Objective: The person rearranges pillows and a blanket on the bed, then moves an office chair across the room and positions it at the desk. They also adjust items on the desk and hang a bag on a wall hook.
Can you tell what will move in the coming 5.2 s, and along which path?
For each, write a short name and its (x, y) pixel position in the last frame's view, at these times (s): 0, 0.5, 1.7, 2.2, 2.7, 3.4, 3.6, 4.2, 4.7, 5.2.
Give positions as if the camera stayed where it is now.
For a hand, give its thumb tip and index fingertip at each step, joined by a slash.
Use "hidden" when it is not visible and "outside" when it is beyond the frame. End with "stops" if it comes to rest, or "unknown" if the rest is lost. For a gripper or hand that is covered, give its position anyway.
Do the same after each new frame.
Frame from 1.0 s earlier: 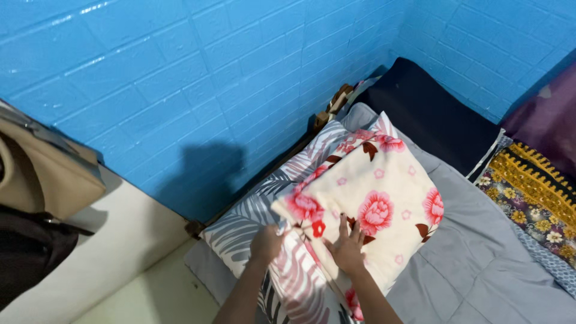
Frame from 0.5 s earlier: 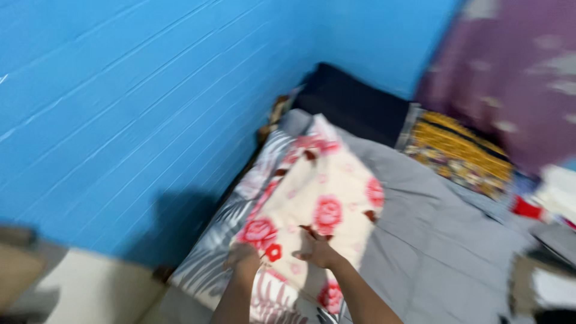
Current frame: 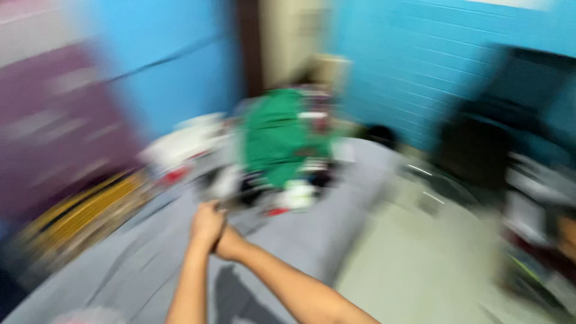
left hand: (221, 212)/(219, 202) (467, 178)/(469, 175) outside outside outside outside outside outside outside outside
right hand: (197, 238)/(192, 227) (444, 181)/(449, 169) outside outside outside outside outside outside outside outside

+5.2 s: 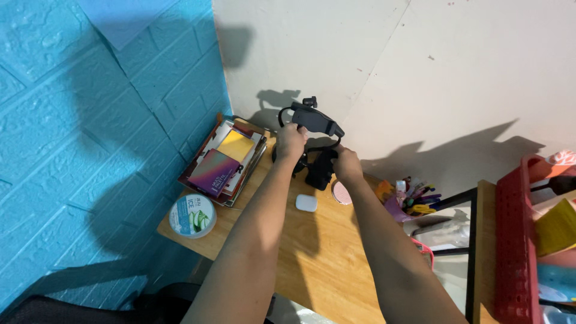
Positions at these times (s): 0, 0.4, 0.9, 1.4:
left hand: (301, 129)/(302, 134) (297, 139)/(298, 140) (364, 156)/(365, 157) outside
right hand: (334, 160)/(332, 147) (337, 170)/(351, 149) (366, 183)/(375, 160) outside

